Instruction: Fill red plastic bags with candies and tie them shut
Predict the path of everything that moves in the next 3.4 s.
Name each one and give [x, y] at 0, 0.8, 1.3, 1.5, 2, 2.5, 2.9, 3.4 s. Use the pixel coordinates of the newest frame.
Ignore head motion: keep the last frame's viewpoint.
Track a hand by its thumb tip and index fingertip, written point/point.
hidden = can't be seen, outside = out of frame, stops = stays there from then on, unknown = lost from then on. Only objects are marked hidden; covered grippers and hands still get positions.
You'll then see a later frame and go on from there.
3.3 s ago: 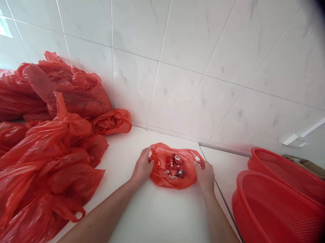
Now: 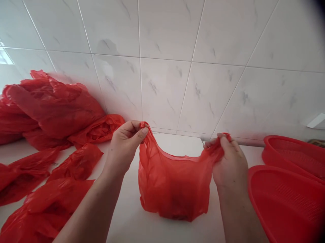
red plastic bag with candies: [175, 184] [169, 165] [173, 170] [170, 165] [163, 170] [167, 175] [165, 182] [168, 186]
left hand: [148, 128]/[147, 129] [139, 156]/[131, 130] [171, 163]/[169, 156] [161, 155]/[163, 155] [157, 158]/[163, 152] [156, 154]/[162, 156] [161, 157]/[161, 166] [172, 170]/[171, 158]
right hand: [225, 138]/[222, 137] [218, 140]/[208, 138] [175, 160]/[178, 163] [180, 157]/[178, 158] [166, 158]/[169, 148] [180, 154]/[180, 159] [165, 161]/[161, 156] [165, 158]/[166, 167]

